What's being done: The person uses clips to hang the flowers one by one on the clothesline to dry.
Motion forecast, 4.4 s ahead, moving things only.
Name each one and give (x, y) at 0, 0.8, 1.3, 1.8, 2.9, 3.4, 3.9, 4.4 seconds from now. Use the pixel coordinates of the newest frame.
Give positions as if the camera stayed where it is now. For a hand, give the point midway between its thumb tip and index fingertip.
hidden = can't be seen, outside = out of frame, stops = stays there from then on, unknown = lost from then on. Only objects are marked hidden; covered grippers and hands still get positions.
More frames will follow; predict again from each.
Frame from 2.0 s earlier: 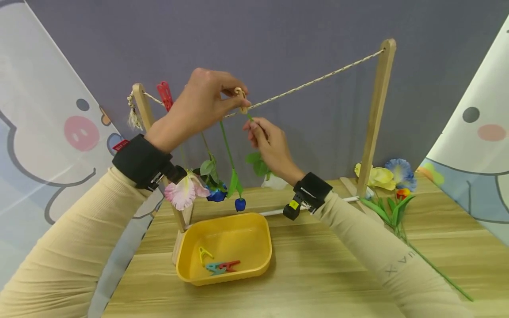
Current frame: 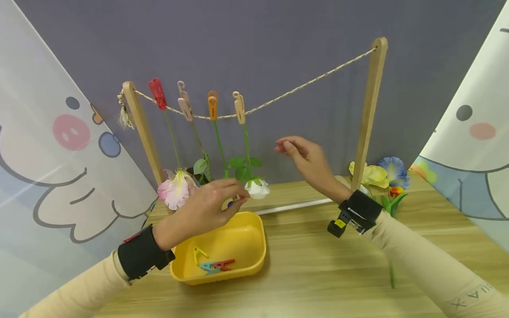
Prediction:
red clothespin: (225, 264) (225, 264) (225, 264) (230, 252) (232, 236) (237, 225) (249, 206) (256, 159)
orange-red tulip: (392, 208) (392, 208) (392, 208) (392, 208) (384, 217) (378, 197) (352, 190) (322, 174)

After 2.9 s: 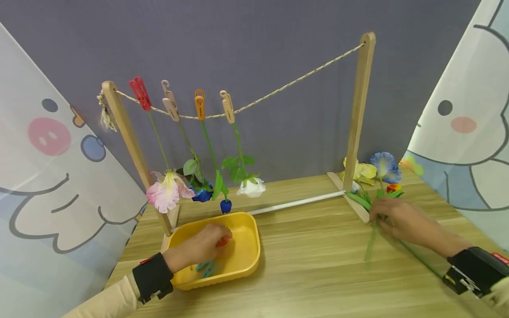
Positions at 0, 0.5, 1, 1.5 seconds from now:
red clothespin: (224, 241) (228, 229) (240, 208) (245, 157)
orange-red tulip: (380, 212) (376, 187) (346, 181) (313, 168)
left hand: (225, 250) (231, 236) (243, 208) (245, 154)
right hand: (379, 225) (375, 190) (341, 176) (308, 165)

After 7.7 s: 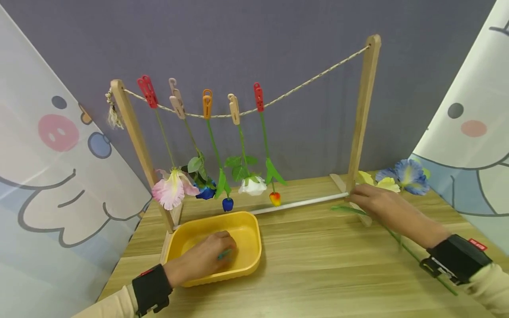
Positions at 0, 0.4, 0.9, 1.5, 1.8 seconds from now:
light blue clothespin: (224, 255) (224, 255) (230, 247) (259, 191) (276, 153)
yellow iris: (378, 186) (376, 188) (346, 208) (316, 196) (305, 187)
left hand: (231, 264) (228, 264) (228, 254) (261, 194) (276, 148)
right hand: (356, 206) (341, 205) (323, 203) (304, 181) (295, 166)

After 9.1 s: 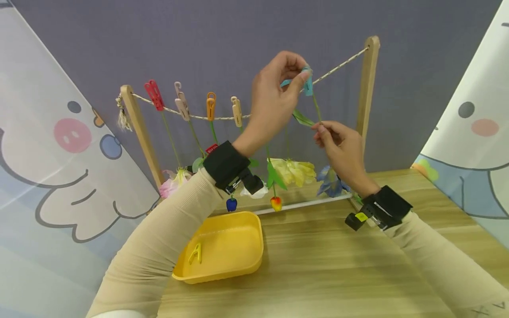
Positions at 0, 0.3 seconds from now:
left hand: (309, 68) (309, 55)

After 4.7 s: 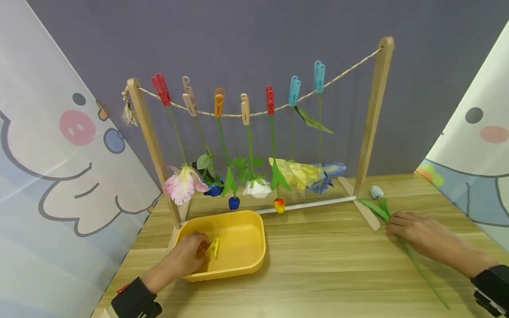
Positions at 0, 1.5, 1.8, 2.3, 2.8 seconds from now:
yellow clothespin: (213, 247) (229, 225) (252, 205) (286, 176) (313, 138)
pale blue tulip: (398, 235) (382, 229) (365, 216) (344, 184) (347, 168)
left hand: (205, 259) (228, 227) (250, 207) (287, 176) (313, 136)
right hand: (401, 238) (378, 238) (362, 221) (346, 187) (347, 168)

